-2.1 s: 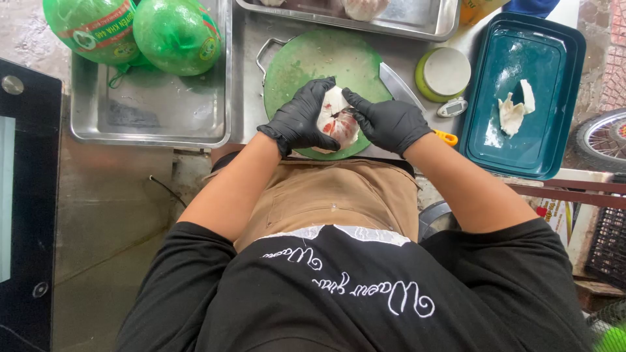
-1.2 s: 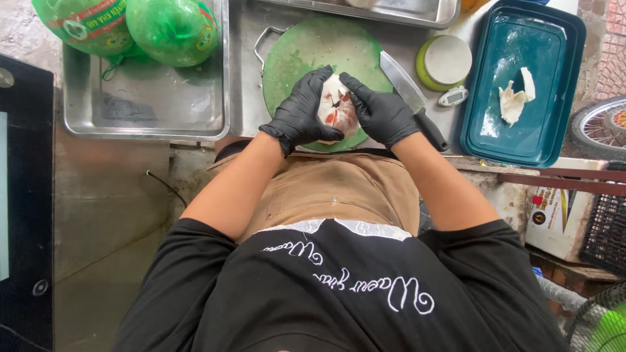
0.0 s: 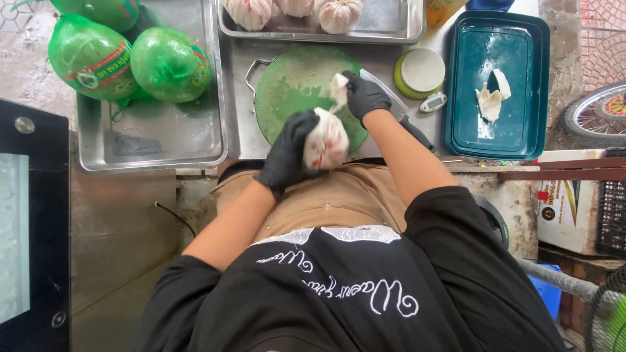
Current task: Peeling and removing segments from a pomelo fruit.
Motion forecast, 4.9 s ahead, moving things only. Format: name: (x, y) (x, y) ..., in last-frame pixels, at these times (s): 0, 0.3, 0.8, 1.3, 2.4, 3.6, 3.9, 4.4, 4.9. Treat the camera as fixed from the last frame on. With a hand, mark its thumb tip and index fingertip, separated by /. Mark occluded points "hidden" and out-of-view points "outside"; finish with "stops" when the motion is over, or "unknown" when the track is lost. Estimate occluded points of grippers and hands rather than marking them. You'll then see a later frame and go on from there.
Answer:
partly peeled pomelo: (325, 140) (318, 134) (316, 123) (317, 125) (314, 123) (316, 123) (313, 138) (316, 132) (323, 121)
small yellow-handled knife: (398, 119) (442, 108) (455, 123) (385, 126) hidden hidden hidden (440, 131) (388, 131)
large piece of white pomelo pith: (339, 89) (438, 45) (470, 92) (473, 99) (473, 99) (473, 99) (473, 99) hidden hidden
strip of white pomelo pith: hidden hidden hidden hidden hidden (326, 100) (343, 81) hidden hidden
left hand: (325, 171)/(316, 118) (314, 163)/(308, 103) (315, 151)/(302, 74) (323, 149)/(307, 87) (328, 147)/(303, 85) (329, 149)/(302, 91) (319, 169)/(299, 112) (303, 158)/(321, 92) (334, 144)/(307, 88)
right hand: (346, 89)/(341, 77) (455, 49)/(451, 61) (479, 94)/(471, 99) (341, 125)/(326, 99) (327, 128)/(322, 97) (332, 106)/(322, 104) (351, 89)/(350, 76) (469, 92)/(461, 94) (347, 127)/(335, 97)

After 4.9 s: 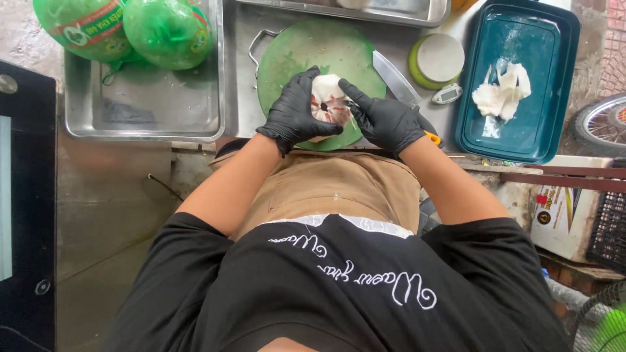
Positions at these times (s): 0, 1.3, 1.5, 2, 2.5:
small yellow-handled knife: (395, 120) (388, 112) (381, 112) (385, 111) (389, 109)
right hand: (354, 112)/(343, 79) (339, 100)/(331, 75) (340, 99)/(330, 72) (334, 95)/(328, 72) (341, 98)/(333, 70)

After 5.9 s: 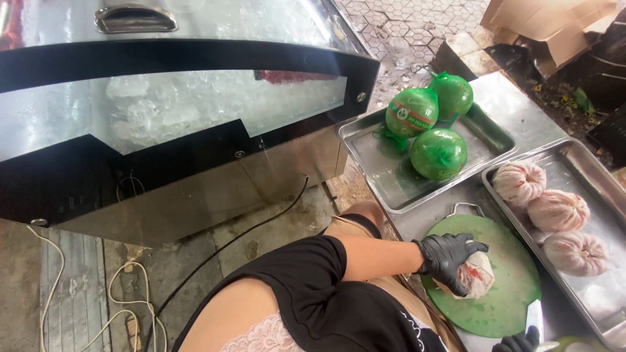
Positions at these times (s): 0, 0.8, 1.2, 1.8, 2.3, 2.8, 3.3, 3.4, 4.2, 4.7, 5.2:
partly peeled pomelo: (473, 275) (446, 250) (443, 252) (445, 253) (447, 254) (449, 253) stops
small yellow-handled knife: hidden (475, 327) (503, 307) (491, 308) (496, 307) (492, 309) (469, 292) (470, 292) (486, 294) (486, 302) hidden
left hand: (462, 296)/(485, 246) (434, 264)/(464, 223) (432, 270)/(459, 231) (441, 277)/(454, 224) (439, 278)/(453, 225) (442, 279)/(455, 223) stops
right hand: (565, 342)/(552, 326) (513, 294)/(502, 280) (482, 276)/(481, 266) (463, 268)/(466, 245) (463, 272)/(460, 244) (459, 273)/(461, 246) (452, 260)/(462, 244) (456, 257)/(465, 243) (458, 260)/(462, 238) (459, 268)/(459, 241) (467, 257)/(476, 243)

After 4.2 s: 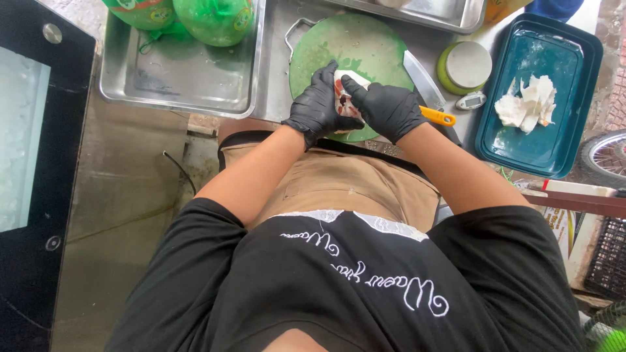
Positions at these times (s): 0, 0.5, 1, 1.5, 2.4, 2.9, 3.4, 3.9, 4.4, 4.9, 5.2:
small yellow-handled knife: (403, 108) (409, 113) hidden hidden hidden (503, 128) (409, 108) (418, 95) (409, 104) (400, 113) (403, 108)
left hand: (361, 128)/(330, 61) (362, 129)/(331, 62) (362, 127)/(330, 61) (364, 129)/(335, 61) (359, 136)/(338, 71) (336, 133)/(355, 69) (350, 127)/(335, 64) stops
right hand: (361, 101)/(346, 78) (368, 106)/(348, 82) (364, 93)/(360, 71) (360, 86)/(354, 68) (382, 65)/(390, 56) (505, 110)/(513, 79) (366, 100)/(356, 71) (366, 97)/(347, 73) (357, 92)/(350, 73) (354, 91)/(346, 72) (357, 75)/(353, 69)

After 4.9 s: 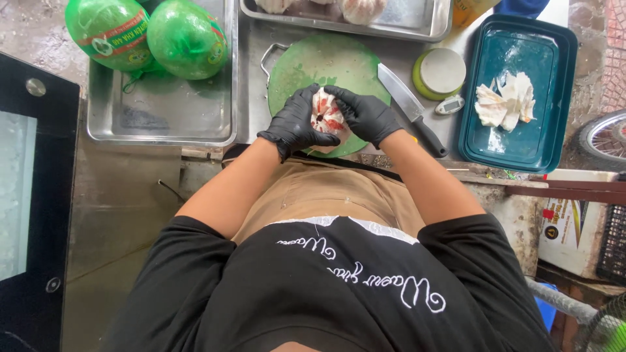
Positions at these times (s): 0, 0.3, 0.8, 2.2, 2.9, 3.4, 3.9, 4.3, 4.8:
partly peeled pomelo: (329, 117) (332, 115) (334, 118) (300, 61) (318, 89) (335, 102) stops
small yellow-handled knife: (383, 122) (385, 117) (389, 108) (448, 169) (421, 175) (394, 124) (397, 117) (381, 116) hidden
left hand: (336, 141)/(316, 83) (335, 143)/(316, 84) (338, 143)/(319, 84) (312, 76)/(299, 17) (318, 82)/(314, 59) (345, 132)/(327, 64) (353, 134)/(326, 65) (353, 133)/(325, 65) (352, 133)/(321, 64)
right hand: (337, 105)/(328, 88) (339, 89)/(335, 82) (340, 100)/(328, 89) (482, 135)/(462, 128) (408, 138)/(396, 126) (356, 110)/(347, 77) (355, 107)/(344, 81) (354, 105)/(348, 78) (350, 100)/(342, 74)

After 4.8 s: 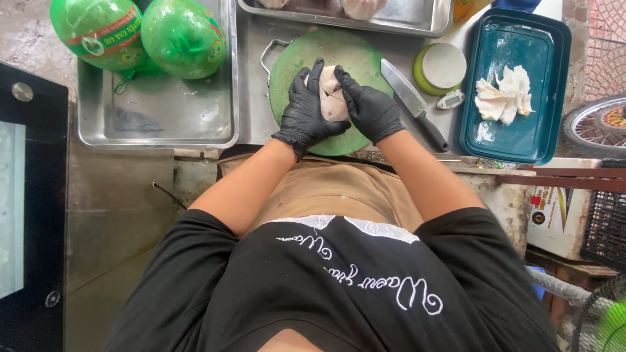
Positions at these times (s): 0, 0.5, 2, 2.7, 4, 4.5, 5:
partly peeled pomelo: (332, 96) (333, 97) (365, 90) (372, 103) (356, 115) (364, 105) (358, 83)
small yellow-handled knife: hidden hidden hidden (406, 124) (422, 116) (431, 104) (424, 77)
left hand: (349, 130)/(316, 62) (347, 130)/(318, 63) (365, 126)/(365, 44) (380, 135)/(378, 62) (360, 144)/(353, 79) (370, 127)/(354, 70) (364, 115)/(351, 49)
right hand: (345, 97)/(337, 72) (347, 95)/(342, 69) (449, 62)/(451, 41) (388, 88)/(389, 95) (400, 109)/(395, 87) (391, 99)/(380, 72) (378, 82)/(362, 58)

